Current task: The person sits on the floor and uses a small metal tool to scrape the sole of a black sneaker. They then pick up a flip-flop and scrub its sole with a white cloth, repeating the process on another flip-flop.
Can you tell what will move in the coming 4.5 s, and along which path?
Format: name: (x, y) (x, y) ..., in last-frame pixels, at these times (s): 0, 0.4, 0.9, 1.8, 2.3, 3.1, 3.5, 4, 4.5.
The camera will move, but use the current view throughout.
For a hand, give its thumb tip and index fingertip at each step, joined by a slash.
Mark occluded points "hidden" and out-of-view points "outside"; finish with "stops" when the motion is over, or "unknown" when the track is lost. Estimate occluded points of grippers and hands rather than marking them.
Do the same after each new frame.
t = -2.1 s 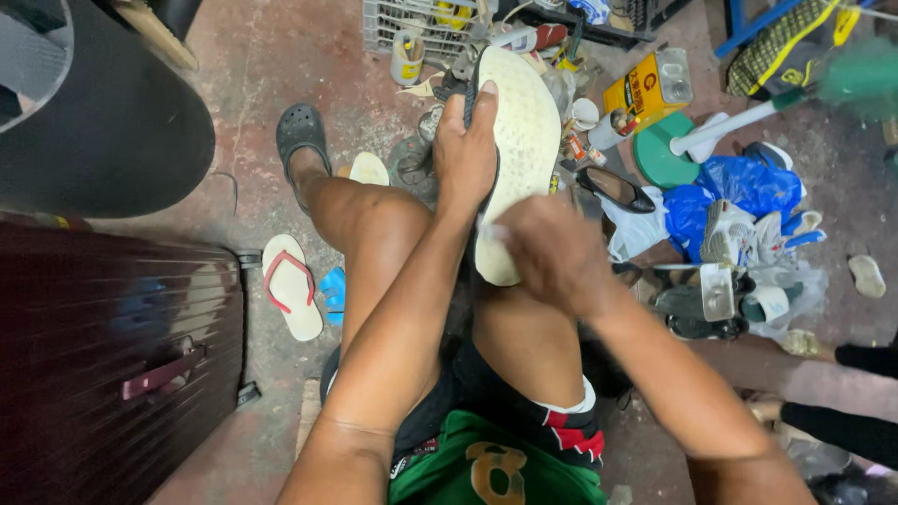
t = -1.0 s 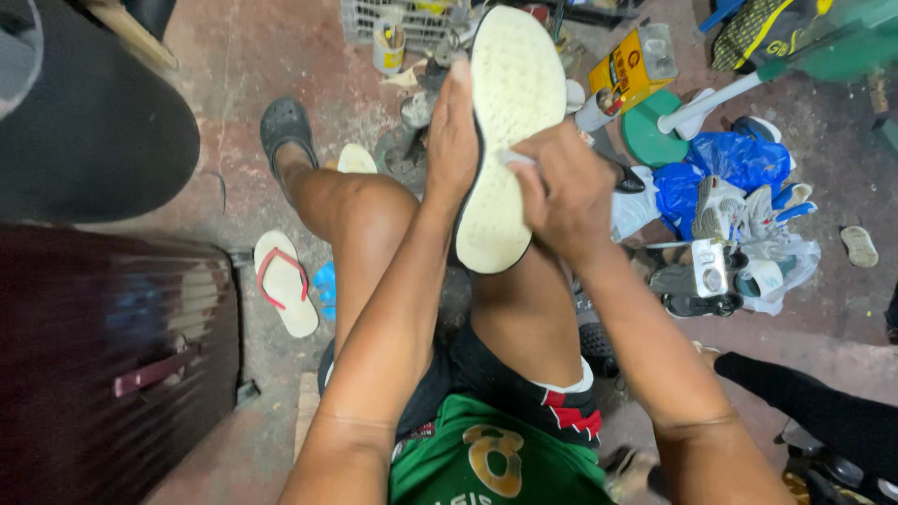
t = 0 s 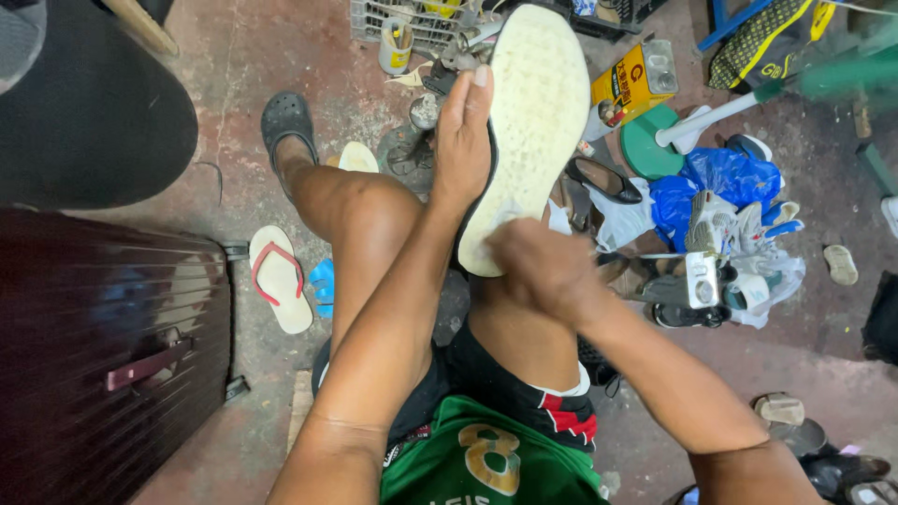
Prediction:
black sneaker with cream sole: (526, 137) (527, 142) (525, 157) (523, 179) (521, 200) (516, 224) (517, 225) (519, 202) (526, 201)
small white cloth: (505, 224) (468, 274) (496, 258) (517, 231) (626, 185) (599, 137) (590, 142) (501, 247) (586, 192)
left hand: (482, 80)/(497, 88) (478, 77)/(500, 88) (485, 95)/(502, 106) (501, 112)/(527, 94) (496, 132)/(532, 116) (516, 151)/(537, 129) (524, 154)/(544, 132) (508, 139)/(529, 123) (519, 144)/(535, 109)
right hand: (496, 256)/(487, 247) (488, 292)/(482, 271) (512, 283)/(502, 265) (533, 239)/(538, 235) (604, 181)/(611, 173) (570, 153)/(581, 150) (581, 156)/(585, 149) (519, 244)/(516, 235) (563, 206)/(567, 202)

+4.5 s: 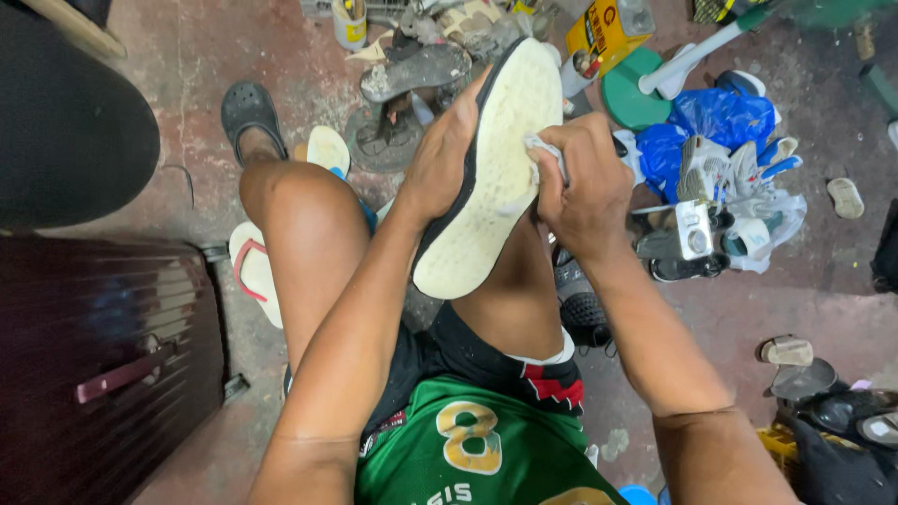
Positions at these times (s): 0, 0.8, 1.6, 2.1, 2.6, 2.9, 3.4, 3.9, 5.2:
black sneaker with cream sole: (491, 168) (458, 192) (464, 210) (466, 194) (476, 184) (425, 185) (365, 144) (463, 132) (446, 196)
small white cloth: (544, 151) (542, 185) (550, 107) (456, 196) (426, 287) (612, 228) (525, 315) (525, 315) hidden
metal scissors: hidden hidden hidden hidden hidden hidden (523, 292) (518, 297) (578, 171)
left hand: (473, 108)/(490, 68) (463, 152)/(474, 107) (479, 176)/(493, 126) (455, 128)/(489, 110) (461, 106)/(482, 89) (416, 147)/(418, 97) (353, 82)/(354, 68) (448, 91)/(437, 85) (437, 126)/(469, 88)
right hand: (529, 170)/(533, 165) (528, 182)/(531, 172) (529, 114)/(535, 95) (467, 195)/(462, 177) (445, 312)/(442, 299) (606, 238)/(616, 227) (515, 300)/(531, 289) (523, 284)/(542, 279) (576, 188)/(585, 187)

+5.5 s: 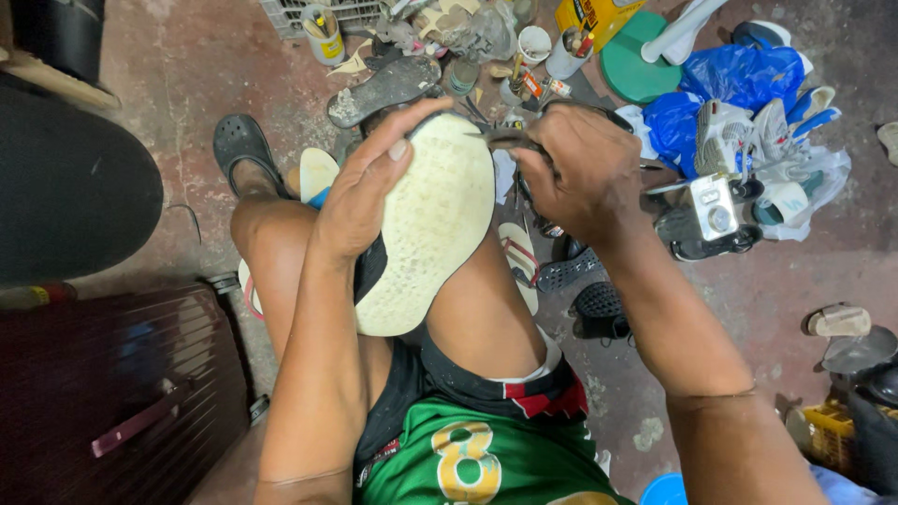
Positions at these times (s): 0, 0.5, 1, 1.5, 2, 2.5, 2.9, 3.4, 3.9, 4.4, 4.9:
metal scissors: (508, 137) (499, 188) (474, 242) (504, 172) (484, 159) (450, 195) (432, 223) (471, 114) (451, 133) (427, 159) (427, 167)
left hand: (407, 148)/(445, 109) (411, 143)/(443, 107) (403, 135)/(437, 100) (371, 120)/(430, 89) (379, 112)/(441, 87) (380, 113)/(437, 88) (380, 111)/(437, 86) (379, 115)/(435, 84) (375, 113)/(442, 89) (348, 111)/(444, 88) (333, 106)/(438, 80)
right hand: (512, 152)/(538, 148) (499, 195)/(515, 197) (482, 245)/(486, 233) (512, 194)/(522, 183) (480, 182)/(490, 176) (468, 191)/(470, 182) (452, 219)/(449, 208) (478, 144)/(497, 138) (459, 146)/(475, 139) (447, 160)/(455, 151) (442, 188)/(448, 178)

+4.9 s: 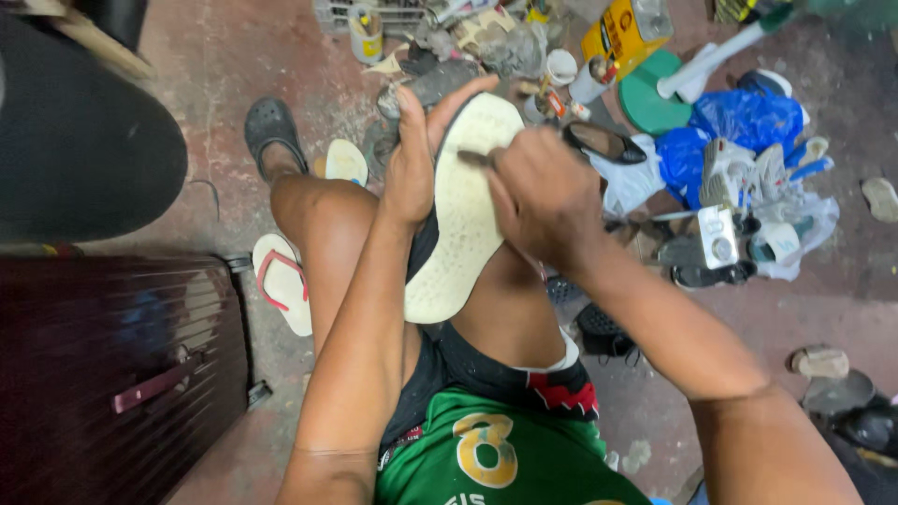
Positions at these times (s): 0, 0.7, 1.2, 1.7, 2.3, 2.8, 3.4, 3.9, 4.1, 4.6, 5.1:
black sneaker with cream sole: (456, 208) (461, 198) (464, 199) (457, 207) (461, 208) (456, 203) (440, 144) (443, 160) (449, 164) stops
metal scissors: (478, 159) (483, 157) (462, 243) (502, 125) (527, 98) (497, 136) (534, 135) (465, 225) (475, 139) (455, 221) (449, 257)
left hand: (400, 90)/(493, 80) (451, 87)/(509, 79) (448, 88)/(503, 80) (435, 97)/(492, 87) (443, 108)/(484, 94) (435, 100)/(492, 89) (409, 51)/(424, 5) (409, 62)/(427, 22) (420, 61)/(443, 30) (422, 59)/(452, 52) (415, 56)/(461, 69)
right hand: (489, 180)/(499, 170) (494, 187)/(501, 182) (487, 241)/(480, 227) (512, 140)/(533, 138) (519, 119)/(540, 117) (501, 161)/(517, 150) (536, 163)/(560, 166) (477, 223)/(479, 209) (480, 166)/(492, 155) (470, 225)/(474, 212) (465, 262)/(462, 250)

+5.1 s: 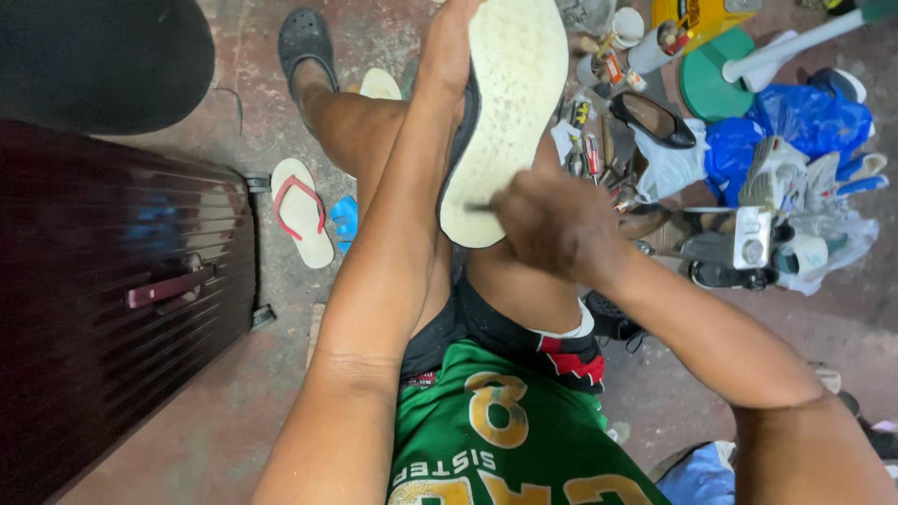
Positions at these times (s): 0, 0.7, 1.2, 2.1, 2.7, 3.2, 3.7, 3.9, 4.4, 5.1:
black sneaker with cream sole: (500, 109) (487, 110) (456, 113) (380, 122) (432, 124) (596, 66) (747, 263) (723, 289) (661, 356) (594, 377)
black sneaker with cream sole: (617, 325) (617, 325) (617, 325) (617, 325) (629, 323) (622, 331) (683, 357) (707, 346) (660, 140) (365, 93)
metal scissors: (483, 208) (513, 201) (617, 193) (553, 264) (546, 282) hidden hidden hidden hidden hidden
left hand: outside/(531, 2) outside (506, 177)/(498, 76) (420, 172)/(378, 128) (450, 160)/(422, 133) (598, 161)/(602, 107) (738, 330)/(775, 289) (751, 310)/(786, 242) (660, 27)/(675, 48) (290, 54)/(315, 56)
right hand: (501, 215)/(502, 201) (522, 220)/(525, 205) (609, 212)/(625, 219) (560, 262)/(560, 267) (593, 311)/(616, 321) (662, 358)/(637, 356) (701, 402)/(682, 391) (728, 395)/(712, 373) (757, 283)/(721, 223) (549, 374)/(566, 356)

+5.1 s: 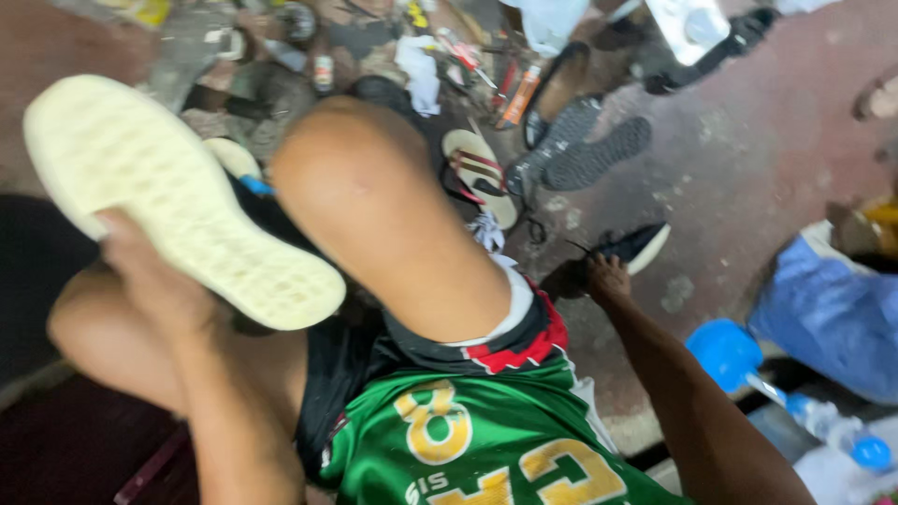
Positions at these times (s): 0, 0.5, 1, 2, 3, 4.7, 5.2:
black sneaker with cream sole: (624, 252) (598, 188) (596, 178) stops
black sneaker with cream sole: (182, 203) (260, 211) (275, 249) (324, 114) (317, 76) stops
small white cloth: (488, 233) (488, 233) (488, 233) (486, 220) (438, 128) (415, 89) (429, 104)
left hand: (79, 244)/(118, 209) (210, 221)/(249, 198) (240, 256)/(248, 251) (330, 114)/(336, 123) (440, 111)/(440, 106) (405, 95)/(392, 72) unknown
right hand: (575, 279)/(584, 250) (618, 135)/(643, 131) (502, 192)/(505, 180) (468, 195)/(470, 187) (448, 136)/(450, 123) (434, 87)/(432, 85) (435, 100)/(437, 99)

